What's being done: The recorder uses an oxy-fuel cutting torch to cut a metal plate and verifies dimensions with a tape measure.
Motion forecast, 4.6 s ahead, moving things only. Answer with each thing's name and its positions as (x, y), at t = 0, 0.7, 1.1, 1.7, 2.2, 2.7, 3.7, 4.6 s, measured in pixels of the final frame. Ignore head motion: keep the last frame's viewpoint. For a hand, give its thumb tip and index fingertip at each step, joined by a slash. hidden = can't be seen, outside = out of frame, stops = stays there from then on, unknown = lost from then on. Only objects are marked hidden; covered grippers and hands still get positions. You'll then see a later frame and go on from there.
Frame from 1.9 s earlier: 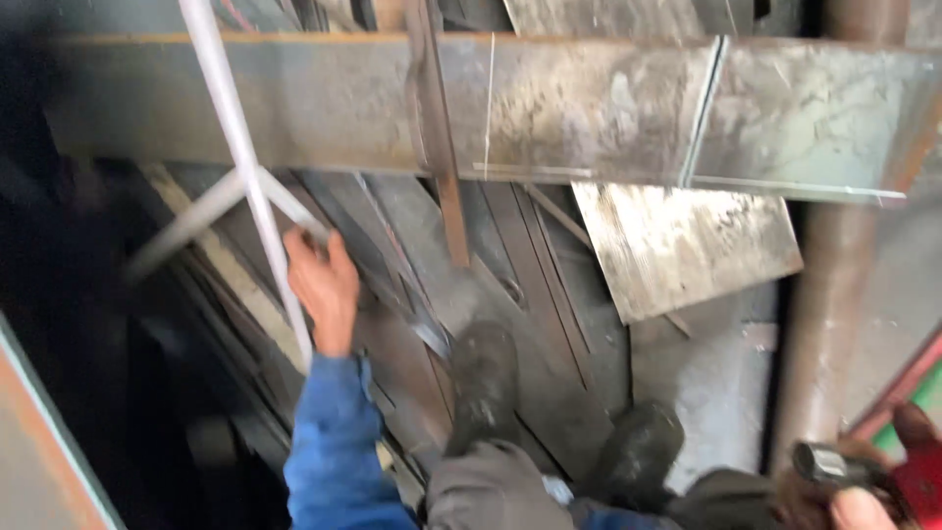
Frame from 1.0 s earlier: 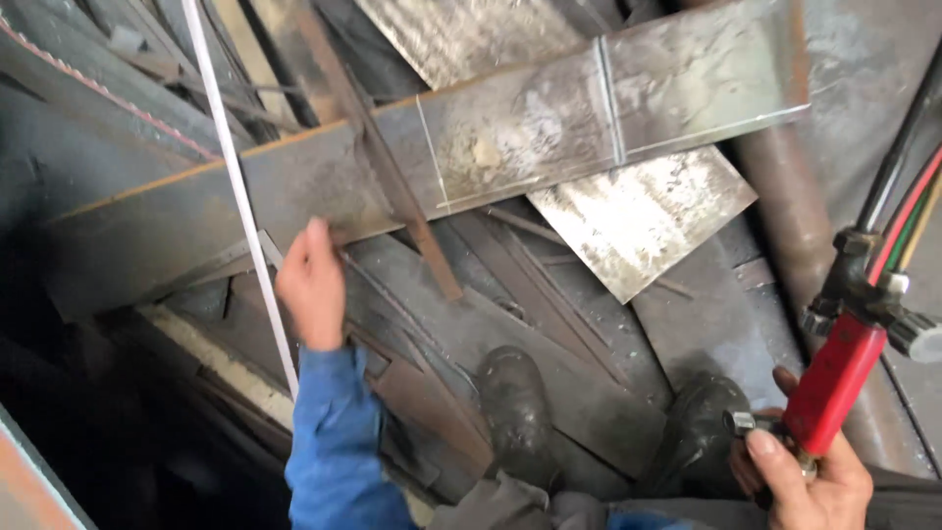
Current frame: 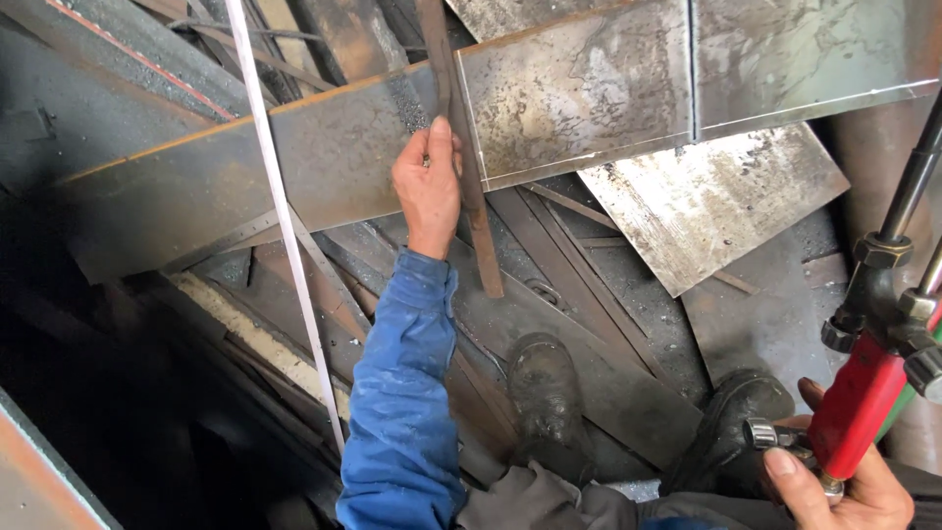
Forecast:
oxy-fuel cutting torch with red handle: (890, 302) (824, 302) (648, 307) (576, 293) (548, 274) (549, 278) (555, 278) (557, 279)
rusty flat steel guide bar: (458, 125) (469, 126) (464, 124) (466, 126) (468, 128) (470, 131) (466, 144) (466, 144)
left hand: (441, 122)/(458, 147) (447, 113)/(464, 138) (444, 115)/(463, 140) (443, 115)/(462, 140) (444, 112)/(464, 131) (447, 115)/(465, 131) (481, 281)/(484, 279) (485, 285)/(486, 281)
right hand: (775, 451)/(807, 406) (728, 444)/(760, 396) (609, 427)/(630, 377) (569, 408)/(581, 360) (549, 388)/(558, 345) (549, 388)/(558, 346) (554, 387)/(562, 342) (558, 389)/(564, 345)

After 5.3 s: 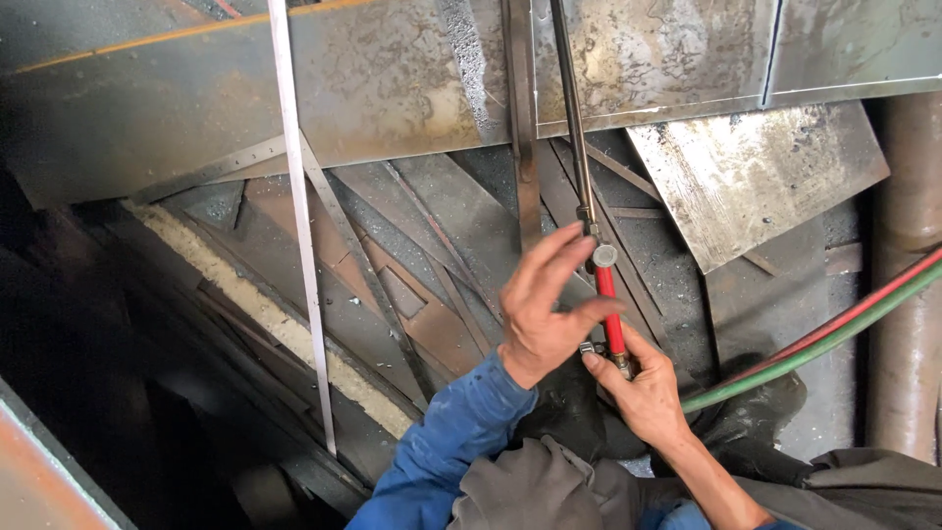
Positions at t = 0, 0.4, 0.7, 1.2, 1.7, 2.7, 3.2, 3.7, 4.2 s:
left hand: (618, 295)/(579, 238) (614, 276)/(585, 228) (608, 268)/(588, 228) stops

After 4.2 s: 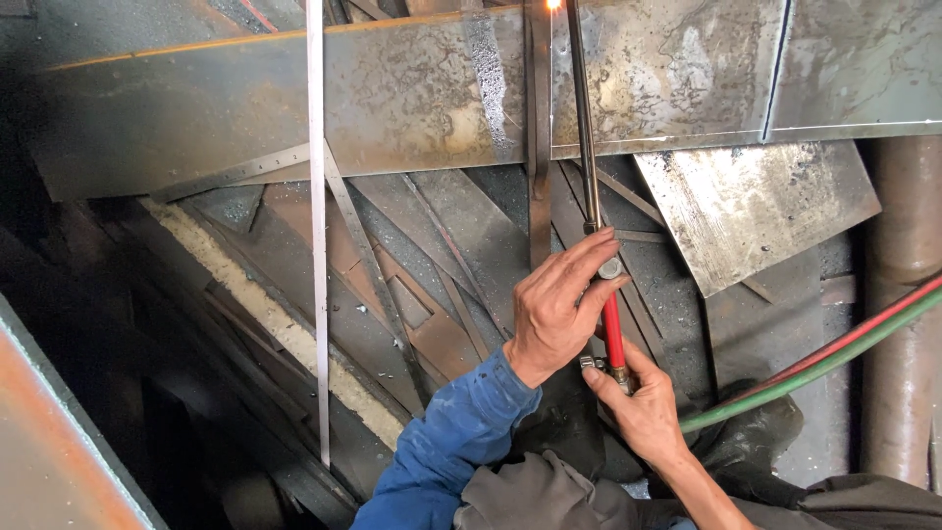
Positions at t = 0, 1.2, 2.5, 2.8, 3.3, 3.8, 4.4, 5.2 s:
left hand: (619, 276)/(611, 243) (623, 299)/(616, 267) (623, 273)/(612, 241) (623, 273)/(610, 243) (621, 284)/(606, 252) stops
right hand: (587, 373)/(596, 330) (572, 370)/(584, 331) (587, 365)/(595, 325) (587, 366)/(593, 325) (576, 357)/(589, 318) (585, 372)/(594, 335) stops

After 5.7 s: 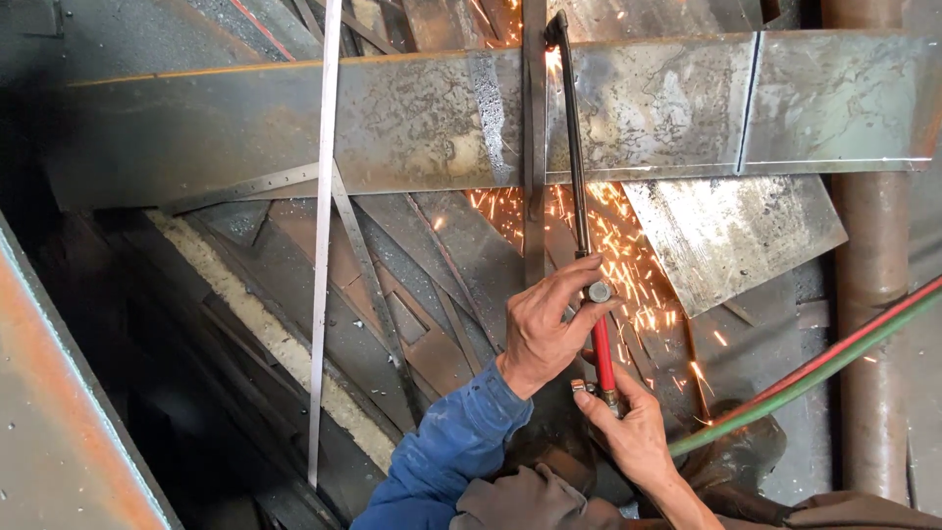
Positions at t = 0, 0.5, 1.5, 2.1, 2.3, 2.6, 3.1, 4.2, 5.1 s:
right hand: (580, 397)/(586, 357) (579, 400)/(585, 359) (577, 405)/(584, 364) (576, 407)/(584, 366) (577, 406)/(585, 365) (577, 408)/(583, 366) (576, 410)/(583, 369) stops

